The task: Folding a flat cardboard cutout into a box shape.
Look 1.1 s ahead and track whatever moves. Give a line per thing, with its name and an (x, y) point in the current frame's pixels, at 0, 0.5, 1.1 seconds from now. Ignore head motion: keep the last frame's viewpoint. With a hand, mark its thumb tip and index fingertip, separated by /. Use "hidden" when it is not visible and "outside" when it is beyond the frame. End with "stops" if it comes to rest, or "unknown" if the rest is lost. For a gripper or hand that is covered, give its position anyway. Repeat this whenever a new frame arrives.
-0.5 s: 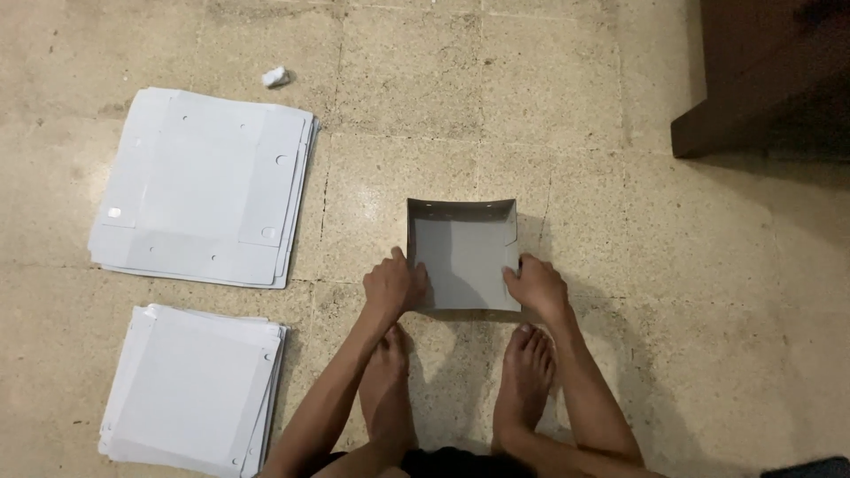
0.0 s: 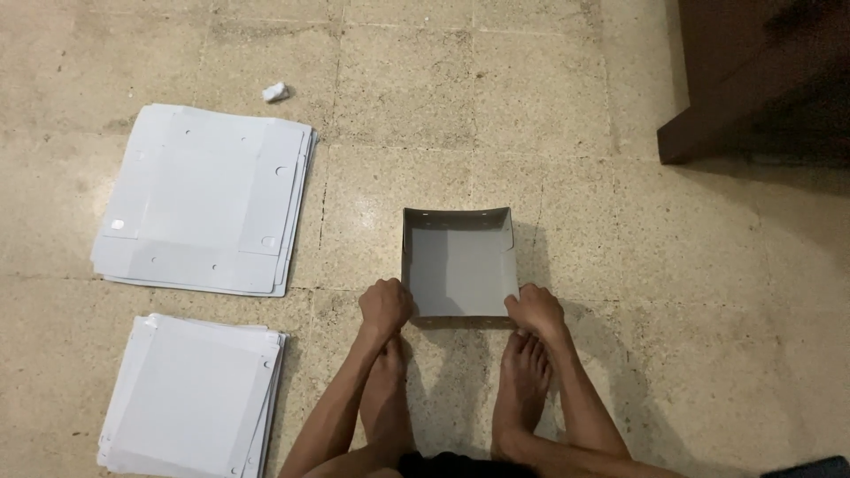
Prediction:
open gray cardboard box: (460, 266) (458, 261) (435, 177)
left hand: (400, 295)/(397, 303) (426, 314)/(406, 280) (404, 225)/(376, 193)
right hand: (513, 298)/(524, 306) (490, 314)/(518, 280) (463, 228)/(492, 193)

